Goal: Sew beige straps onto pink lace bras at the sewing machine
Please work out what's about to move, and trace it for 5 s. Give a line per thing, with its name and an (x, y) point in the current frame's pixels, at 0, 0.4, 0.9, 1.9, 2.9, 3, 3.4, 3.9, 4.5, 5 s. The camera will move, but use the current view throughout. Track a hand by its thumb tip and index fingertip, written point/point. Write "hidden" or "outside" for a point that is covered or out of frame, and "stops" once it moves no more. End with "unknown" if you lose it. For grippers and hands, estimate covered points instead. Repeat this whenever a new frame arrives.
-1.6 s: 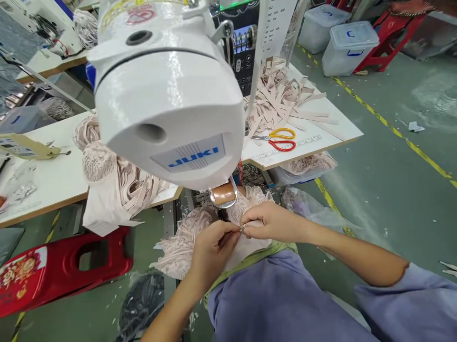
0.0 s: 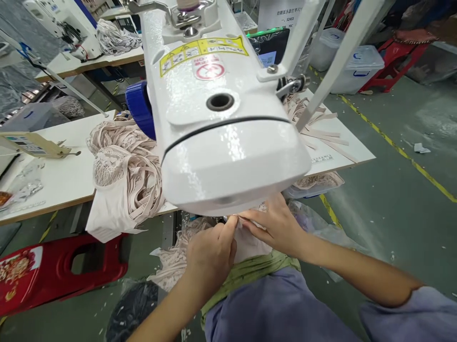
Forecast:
pink lace bra: (248, 242) (247, 238) (260, 239) (266, 241) (250, 229) (255, 241) (224, 273) (244, 243) (251, 238) (256, 243)
beige strap: (239, 221) (244, 218) hidden hidden hidden (242, 216) (207, 244) (222, 240) (224, 233) (229, 234)
left hand: (227, 231)/(234, 217) (223, 226)/(236, 217) (233, 228)/(239, 211) (230, 230)/(235, 207) (224, 226)/(224, 224) (235, 234)/(237, 236) (204, 257)/(208, 264) unknown
right hand: (245, 216)/(238, 211) (247, 217)/(242, 208) (249, 206)/(236, 198) (244, 200)/(231, 194) (252, 207)/(249, 203) (254, 228)/(261, 236) (215, 262)/(212, 258) (227, 246)/(222, 248) (226, 241)/(223, 242) unknown

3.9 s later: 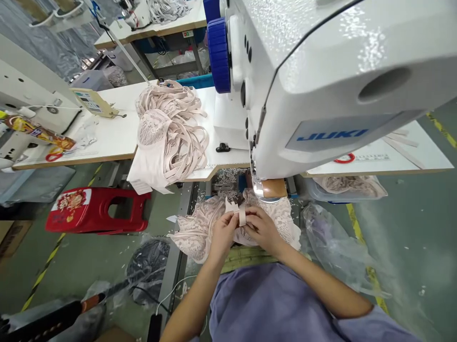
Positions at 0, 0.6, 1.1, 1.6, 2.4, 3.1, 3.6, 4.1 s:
pink lace bra: (264, 223) (272, 221) (278, 225) (267, 224) (265, 220) (267, 221) (272, 224) (281, 224)
red and yellow scissors: (344, 159) (344, 159) hidden hidden (287, 244) (280, 238) (323, 169) (337, 147)
beige strap: (242, 216) (246, 209) (252, 211) (244, 206) (250, 209) (249, 209) (248, 204) (260, 213)

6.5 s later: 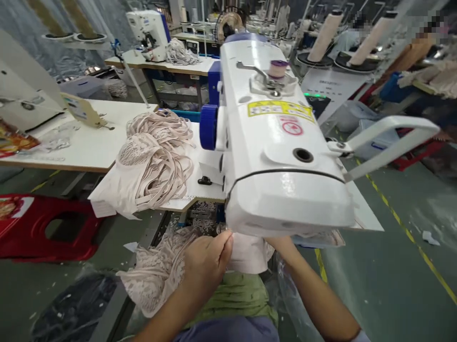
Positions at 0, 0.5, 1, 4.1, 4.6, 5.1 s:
pink lace bra: (248, 254) (253, 252) (252, 254) hidden (246, 309) (245, 303)
beige strap: hidden hidden hidden (276, 201) (277, 239) (267, 243)

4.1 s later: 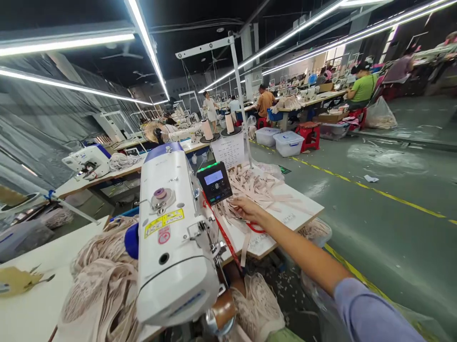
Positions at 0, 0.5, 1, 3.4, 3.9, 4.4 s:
beige strap: (245, 242) (251, 285) (247, 296) hidden hidden hidden
right hand: (226, 200)/(230, 204) (252, 317)/(252, 309) outside unknown

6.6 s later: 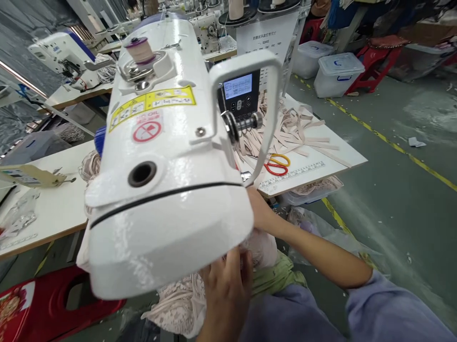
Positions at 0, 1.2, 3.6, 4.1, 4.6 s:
pink lace bra: (258, 249) (244, 248) hidden hidden hidden
beige strap: hidden (256, 188) (256, 188) (256, 188) (255, 215)
left hand: (242, 251)/(237, 230) (234, 248)/(208, 236) unknown
right hand: (231, 203)/(227, 203) (254, 247)/(245, 226) (235, 232)/(234, 232) unknown

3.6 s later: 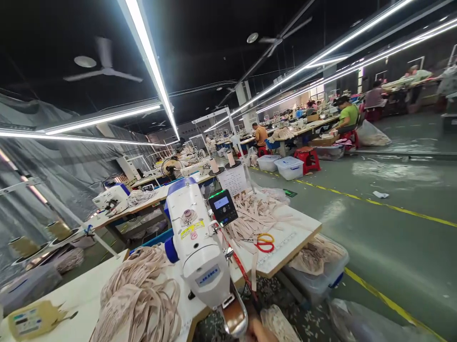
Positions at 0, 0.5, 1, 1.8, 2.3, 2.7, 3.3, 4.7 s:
beige strap: (254, 271) (254, 271) (261, 302) outside outside outside outside (251, 320)

